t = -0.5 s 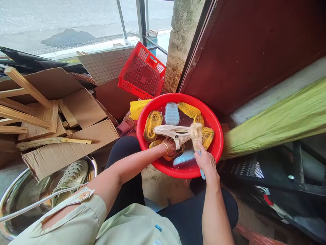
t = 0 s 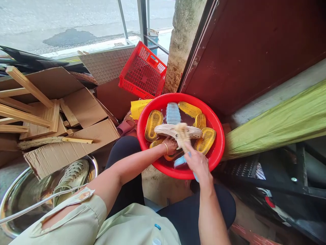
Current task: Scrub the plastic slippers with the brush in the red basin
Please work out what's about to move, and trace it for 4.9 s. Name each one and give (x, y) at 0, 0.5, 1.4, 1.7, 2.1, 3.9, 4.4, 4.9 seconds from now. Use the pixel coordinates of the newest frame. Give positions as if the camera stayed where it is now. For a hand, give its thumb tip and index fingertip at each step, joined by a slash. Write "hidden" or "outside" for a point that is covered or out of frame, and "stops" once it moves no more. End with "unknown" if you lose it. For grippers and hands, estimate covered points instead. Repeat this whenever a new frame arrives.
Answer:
scrub brush with blue handle: (185, 143) (183, 147) (192, 144) (194, 153) (192, 164) (193, 147) (189, 152) (190, 146)
cream perforated clog: (176, 132) (180, 127) (180, 126) stops
yellow slipper with teal insole: (172, 154) (172, 154) (172, 154) (172, 154) (177, 160) hidden hidden (182, 149)
light blue cartoon slipper: (180, 161) (180, 161) (180, 161) (180, 161) (180, 161) (180, 161) (180, 161) (190, 164)
left hand: (179, 151)/(183, 144) (183, 122)/(184, 125) (180, 127)/(180, 128) (179, 133)/(181, 130) (178, 146)/(176, 139) unknown
right hand: (187, 154)/(185, 142) (185, 155)/(186, 143) (191, 151)/(193, 141) (194, 160)/(193, 150) (191, 172)/(190, 160) (191, 163)/(192, 149) (192, 166)/(190, 151) (187, 162)/(189, 149)

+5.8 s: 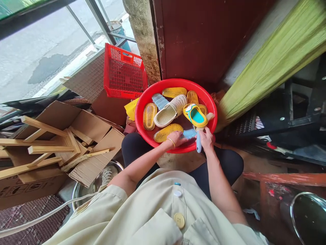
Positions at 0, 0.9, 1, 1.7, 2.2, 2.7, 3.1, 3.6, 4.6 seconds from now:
scrub brush with blue handle: (202, 129) (206, 128) (206, 130) (199, 120) (180, 137) (182, 134) (185, 126) (186, 130) (189, 131)
light blue cartoon slipper: (189, 135) (182, 134) (182, 132) (179, 122) (183, 125) (182, 126) (176, 124) (178, 121) (171, 122)
left hand: (188, 139)/(183, 137) (172, 133)/(177, 130) (170, 132)/(176, 128) (174, 133)/(172, 127) (175, 134)/(180, 125) (172, 128)/(175, 126) (166, 117)/(173, 119) (168, 115)/(174, 121) (174, 136)/(177, 129)
right hand: (199, 130)/(201, 126) (204, 131)/(204, 126) (203, 130)/(204, 126) (193, 132)/(201, 123) (183, 147)/(181, 135) (185, 145)/(183, 133) (187, 138)/(186, 128) (191, 139)/(189, 129) (191, 140)/(188, 131)

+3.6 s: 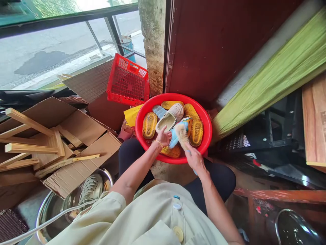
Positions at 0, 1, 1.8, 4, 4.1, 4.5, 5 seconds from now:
scrub brush with blue handle: (184, 141) (186, 143) (177, 141) (196, 146) (195, 147) (194, 144) (186, 143)
light blue cartoon slipper: (178, 132) (170, 132) (174, 134) hidden (187, 126) (184, 127) (184, 127)
yellow clog slipper: (170, 151) (170, 151) (170, 151) (170, 151) (170, 151) (174, 147) (174, 135)
left hand: (169, 125)/(174, 131) (172, 146)/(175, 140) (172, 146)/(174, 143) unknown
right hand: (189, 150)/(187, 141) (188, 151)/(186, 142) (181, 151)/(177, 141) (194, 148)/(197, 143) (194, 149)/(197, 143) (193, 149)/(194, 143) (185, 153)/(185, 143)

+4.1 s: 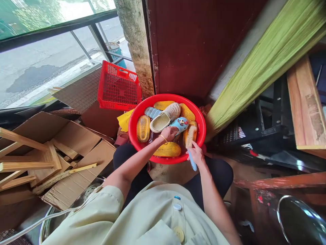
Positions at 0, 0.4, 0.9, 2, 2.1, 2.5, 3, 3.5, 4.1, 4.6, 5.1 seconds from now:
scrub brush with blue handle: (190, 144) (188, 142) (180, 142) (171, 129) (171, 130) (173, 133) (165, 149) (161, 140) (180, 130) (182, 130) (182, 134)
light blue cartoon slipper: (179, 125) (171, 134) stops
yellow clog slipper: (168, 150) (169, 147) (168, 135) (164, 136) (162, 132) (160, 133) (156, 130) (157, 130) (167, 134) (167, 134) (170, 136)
left hand: (178, 132)/(176, 131) (167, 157)/(169, 141) (167, 145)/(164, 128) (159, 129)/(164, 128) (155, 127)/(164, 129) (155, 125)/(167, 129) (148, 124)/(161, 125) (152, 126)/(162, 127) (164, 136)/(168, 130) (164, 141)/(168, 128) (167, 135)/(175, 133)
right hand: (189, 147)/(191, 141) (187, 147)/(189, 141) (179, 152)/(179, 142) (171, 140)/(170, 130) (171, 140)/(169, 131) (173, 141)/(173, 133) (168, 161)/(164, 150) (165, 151)/(162, 142) (179, 139)/(179, 129) (184, 142)/(181, 132) (170, 145)/(185, 134)

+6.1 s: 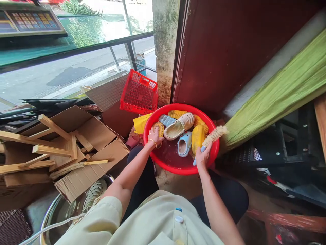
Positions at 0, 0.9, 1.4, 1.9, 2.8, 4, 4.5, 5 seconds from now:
scrub brush with blue handle: hidden (196, 145) (196, 144) (197, 143) (177, 148) (169, 152) (176, 139) (170, 152)
yellow slipper with blue insole: (158, 132) (163, 130) (162, 132) (171, 140) (167, 139) hidden (170, 144) (171, 138)
left hand: (165, 139)/(159, 127) (165, 141)/(162, 129) (163, 144)/(164, 133) (166, 141)/(172, 141) (162, 137)/(171, 138) unknown

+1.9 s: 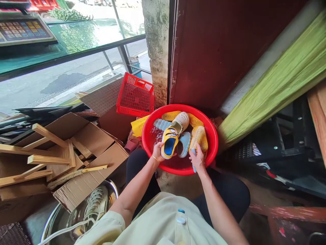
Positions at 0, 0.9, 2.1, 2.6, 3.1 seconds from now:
scrub brush with blue handle: (196, 142) (177, 148) (168, 153) (175, 139) (170, 153)
right hand: (191, 150)/(196, 142) (179, 160)/(176, 152) (174, 166)/(170, 156) (176, 145)/(174, 138) (177, 167)/(172, 156)

